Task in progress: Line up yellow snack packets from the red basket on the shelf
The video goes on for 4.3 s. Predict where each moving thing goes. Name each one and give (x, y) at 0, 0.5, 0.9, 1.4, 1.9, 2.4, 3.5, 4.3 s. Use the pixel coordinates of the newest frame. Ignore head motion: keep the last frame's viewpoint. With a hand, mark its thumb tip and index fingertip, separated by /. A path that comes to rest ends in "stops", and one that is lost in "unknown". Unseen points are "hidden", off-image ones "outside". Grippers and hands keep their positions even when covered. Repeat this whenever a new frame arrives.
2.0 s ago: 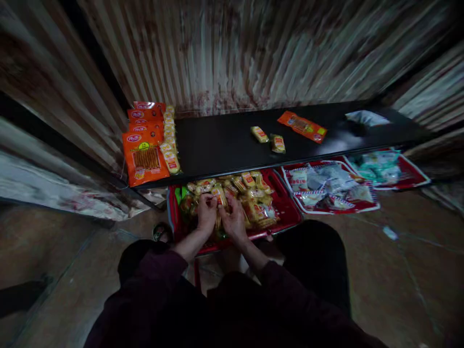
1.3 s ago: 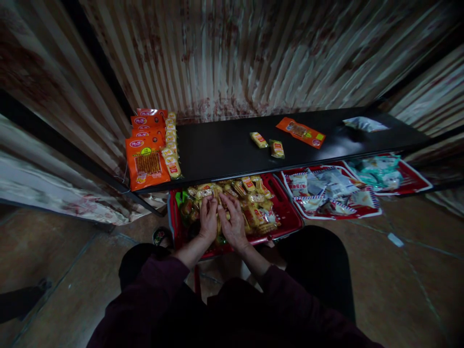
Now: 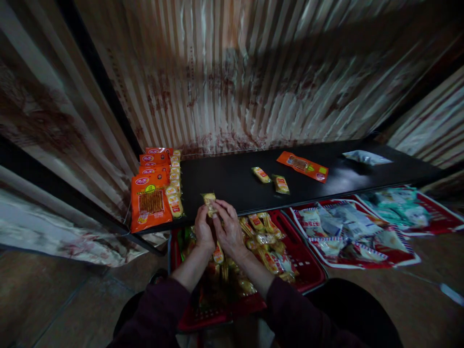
yellow snack packet with red label: (210, 203) (203, 195) (199, 190) (199, 188) (199, 186) (201, 185) (199, 183) (199, 178)
left hand: (207, 208)/(210, 207) (200, 197)/(204, 194) (196, 192)/(203, 189) (199, 190)/(201, 189) (198, 190)/(198, 189) (197, 190)/(198, 186) (197, 192)/(196, 185) (197, 186)/(196, 179)
right hand: (216, 215)/(211, 203) (210, 204)/(206, 192) (207, 199)/(203, 189) (208, 198)/(202, 187) (203, 195)/(202, 186) (201, 194)/(202, 185) (205, 190)/(204, 183) (203, 186)/(201, 179)

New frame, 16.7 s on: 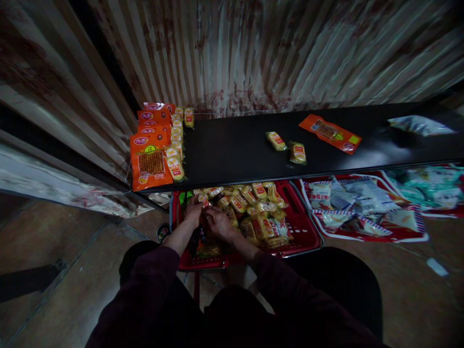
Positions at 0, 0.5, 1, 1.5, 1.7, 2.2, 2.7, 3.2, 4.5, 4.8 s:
yellow snack packet with red label: (206, 204) (209, 204) (211, 202) (214, 201) (215, 201) (218, 201) (219, 201) (218, 202) (215, 205) (216, 206)
left hand: (204, 203)/(199, 195) (208, 198)/(203, 193) (209, 199)/(208, 193) (213, 201)/(209, 193) (213, 202)/(209, 193) (215, 203)/(212, 198) (216, 206)/(214, 197) (214, 206)/(212, 198) (214, 200)/(215, 199) (216, 202)/(216, 200)
right hand: (209, 218)/(201, 215) (216, 209)/(210, 199) (216, 207)/(212, 197) (217, 205)/(215, 197) (219, 206)/(217, 197) (221, 205)/(220, 195) (224, 209)/(223, 196) (222, 210)/(219, 197) (219, 214)/(214, 198) (221, 215)/(216, 198)

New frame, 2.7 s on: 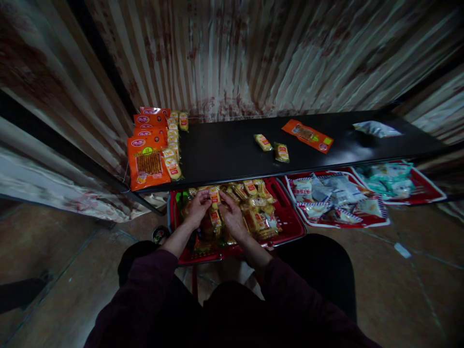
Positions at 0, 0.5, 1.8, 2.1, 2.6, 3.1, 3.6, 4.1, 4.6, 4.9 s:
right hand: (220, 204)/(218, 193) (218, 205)/(214, 193) (215, 209)/(210, 194) (217, 210)/(211, 194) (218, 209)/(213, 194) (215, 211)/(208, 198) stops

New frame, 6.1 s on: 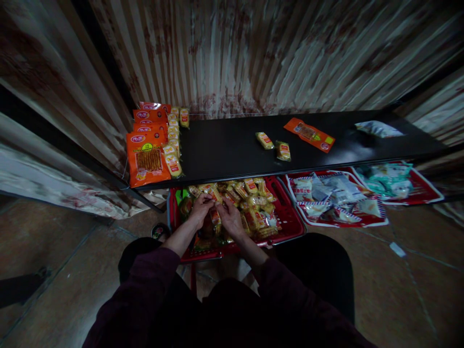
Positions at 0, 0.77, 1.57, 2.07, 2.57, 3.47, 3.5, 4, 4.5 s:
yellow snack packet with red label: (216, 197) (218, 197) (222, 191) (217, 177) (210, 166) (199, 142) (198, 141) (194, 132) (192, 126)
left hand: (216, 202)/(211, 199) (215, 203)/(213, 195) (217, 199)/(219, 197) (210, 186)/(212, 185) (203, 177)/(206, 172) (195, 152)/(197, 147) (195, 151)/(196, 146) (193, 139)/(195, 136) (192, 131)/(192, 129)

